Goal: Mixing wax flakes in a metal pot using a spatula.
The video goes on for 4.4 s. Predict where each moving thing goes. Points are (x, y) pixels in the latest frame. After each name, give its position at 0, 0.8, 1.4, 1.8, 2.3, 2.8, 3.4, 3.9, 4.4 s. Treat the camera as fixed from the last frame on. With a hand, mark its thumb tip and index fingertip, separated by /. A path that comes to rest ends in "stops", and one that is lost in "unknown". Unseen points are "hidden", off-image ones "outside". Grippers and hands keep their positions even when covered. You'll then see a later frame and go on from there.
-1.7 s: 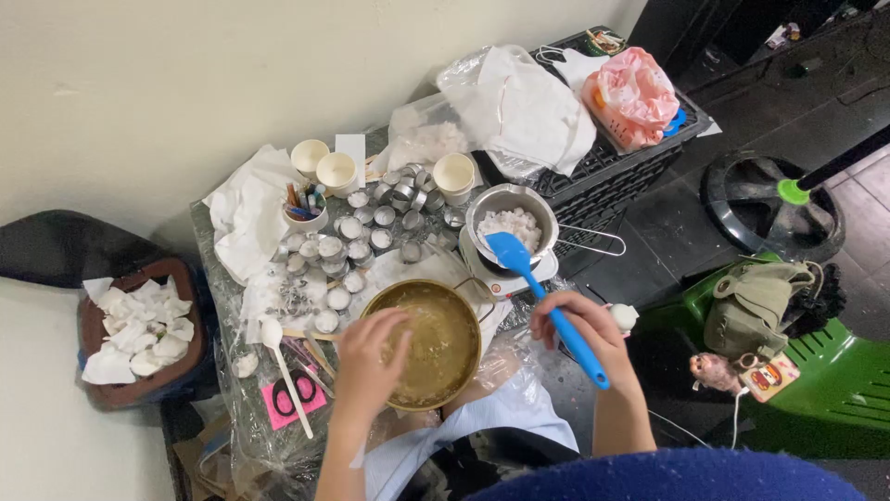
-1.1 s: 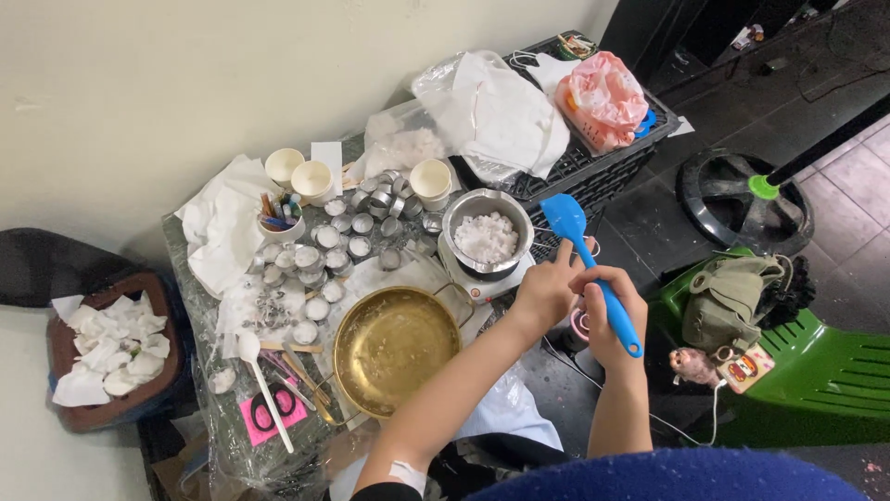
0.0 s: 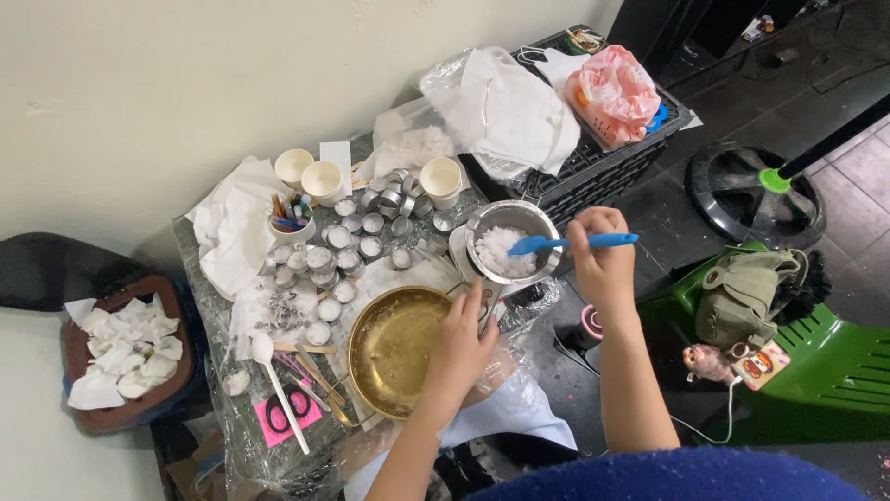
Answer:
blue silicone spatula: (567, 242) (566, 243) (573, 233) (541, 260) (557, 251) (552, 254) (537, 254) (558, 241) (566, 231)
left hand: (495, 319)/(479, 277) (492, 316)/(479, 279) (490, 315)/(478, 278) (489, 313)/(478, 276) (487, 313)/(476, 277) (488, 311)/(475, 276) (488, 310)/(476, 275) (484, 295)/(477, 258) (488, 298)/(478, 264)
right hand: (566, 229)/(571, 234) (565, 227)/(563, 237) (585, 221)/(579, 227) (533, 272)/(536, 269) (556, 246)/(551, 252) (551, 257)/(544, 257) (539, 254)/(538, 259) (558, 233)/(552, 241) (572, 216)/(563, 225)

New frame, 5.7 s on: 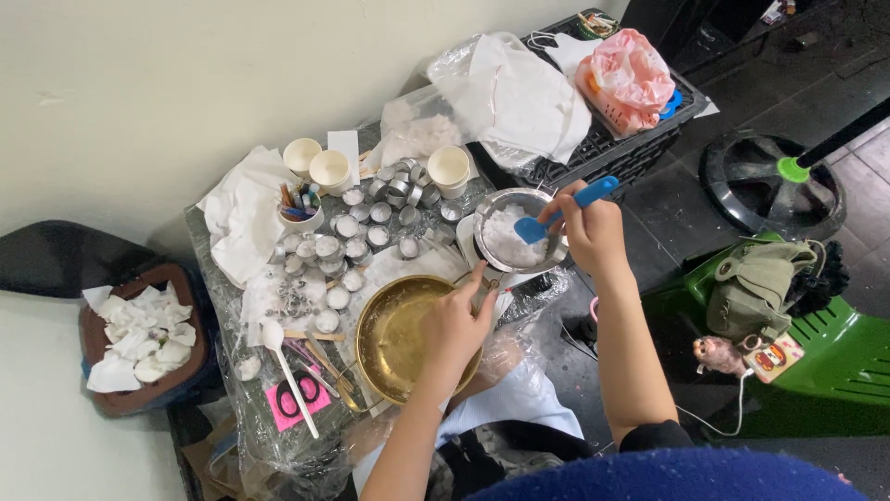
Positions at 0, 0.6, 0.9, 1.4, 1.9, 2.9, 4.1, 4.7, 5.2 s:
blue silicone spatula: (563, 210) (562, 213) (549, 232) (537, 213) (558, 200) (539, 210) (540, 219) (582, 213) (582, 219)
right hand: (563, 194)/(551, 209) (572, 198)/(561, 207) (551, 228)/(543, 232) (535, 200)/(536, 221) (556, 185)/(550, 209) (540, 199)/(537, 219) (531, 214)/(533, 229) (574, 202)/(565, 223) (591, 205)/(584, 229)

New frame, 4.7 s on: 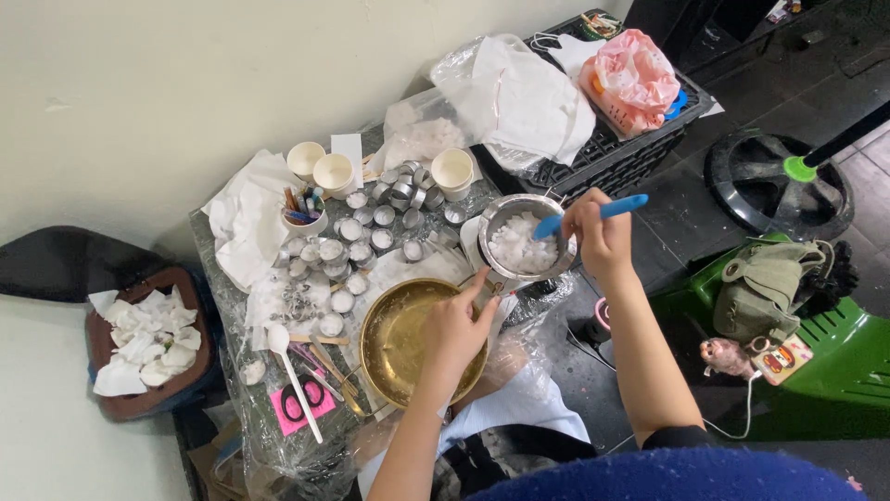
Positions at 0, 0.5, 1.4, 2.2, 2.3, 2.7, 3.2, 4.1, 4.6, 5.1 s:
blue silicone spatula: (587, 214) (586, 220) (583, 228) (629, 229) (614, 240) (574, 228) (609, 227) (588, 232) (585, 225) (570, 238)
right hand: (578, 203)/(569, 224) (596, 206)/(588, 230) (588, 210)/(583, 231) (638, 210)/(623, 228) (629, 225)/(607, 235) (570, 217)/(562, 235) (630, 207)/(612, 222) (596, 217)/(590, 223) (589, 214)/(582, 222) (569, 231)/(562, 238)

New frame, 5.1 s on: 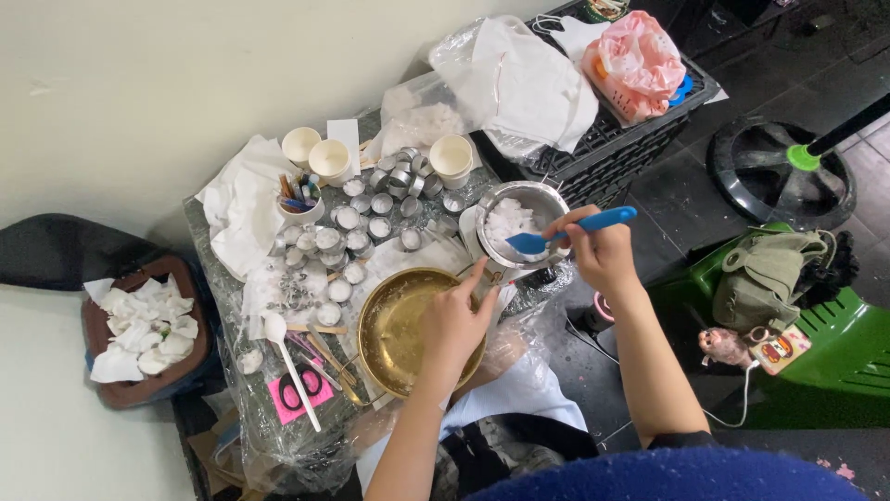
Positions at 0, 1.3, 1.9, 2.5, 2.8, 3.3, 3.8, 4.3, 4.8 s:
blue silicone spatula: (569, 230) (540, 211) (536, 212) (528, 203) (547, 192) (571, 187) (573, 194) (574, 202) (583, 198)
right hand: (567, 223)/(561, 230) (538, 204)/(533, 209) (546, 195)/(534, 206) (533, 195)/(526, 200) (548, 180)/(539, 188) (571, 174)/(564, 181) (579, 176)/(572, 188) (599, 179)/(585, 190) (617, 176)/(598, 186)

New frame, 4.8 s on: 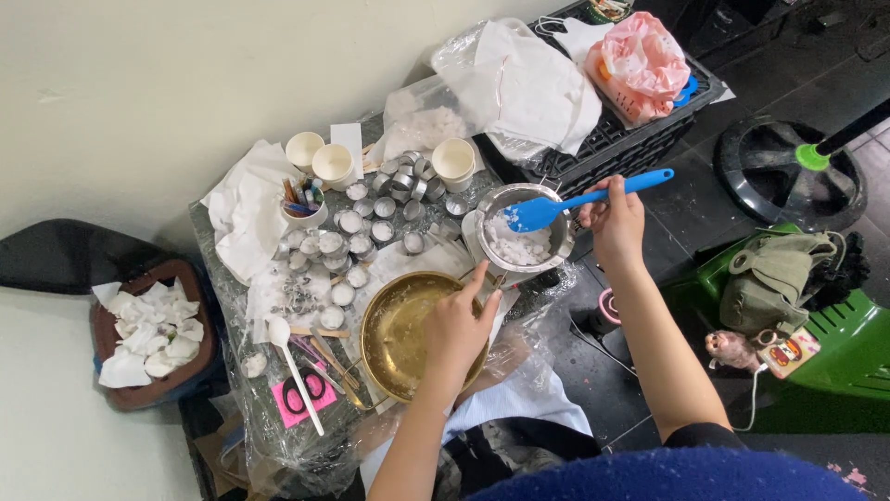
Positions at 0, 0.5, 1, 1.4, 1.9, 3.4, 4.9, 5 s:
blue silicone spatula: (587, 199) (574, 216) (581, 194) (573, 194) (593, 209) (545, 226) (528, 214) (537, 211)
right hand: (621, 177)/(602, 187) (576, 205)/(575, 212) (583, 181)/(580, 186) (583, 179)/(573, 187) (599, 202)/(591, 207) (538, 221)/(537, 227) (513, 191)/(533, 205) (519, 191)/(539, 205)

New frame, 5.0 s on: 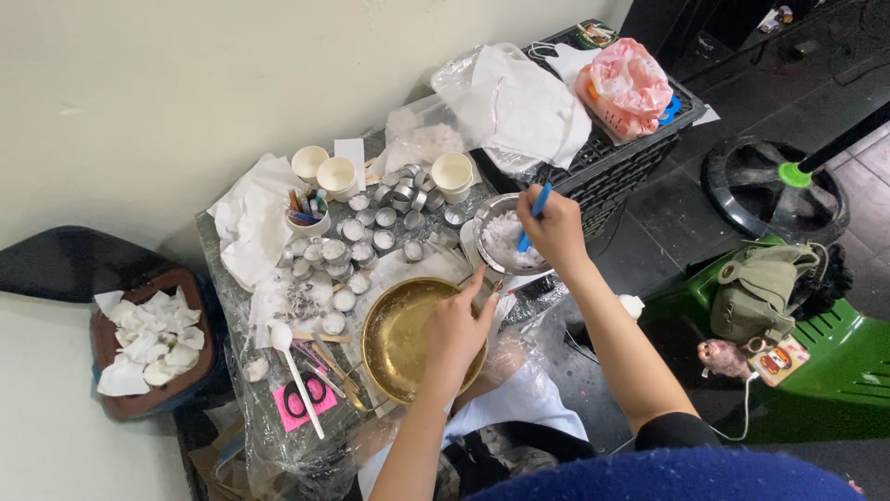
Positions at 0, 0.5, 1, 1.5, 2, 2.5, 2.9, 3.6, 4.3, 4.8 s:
blue silicone spatula: (534, 217) (525, 206) (536, 216) (520, 218) (560, 207) (531, 218) (575, 212) (635, 243) (643, 253) (617, 251)
left hand: (498, 297)/(484, 264) (498, 298)/(485, 266) (498, 297)/(484, 265) (497, 299)/(484, 267) (497, 297)/(482, 265) (497, 298)/(482, 264) (492, 297)/(475, 260) (513, 243)/(514, 249) (513, 247)/(511, 253) (499, 253)/(505, 250)
right hand: (517, 198)/(536, 211) (515, 178)/(524, 202) (530, 190)/(540, 211) (502, 201)/(514, 216) (558, 178)/(555, 206) (523, 195)/(531, 213) (570, 192)/(565, 211) (656, 226)/(641, 236) (677, 236)/(654, 248) (647, 234)/(626, 245)

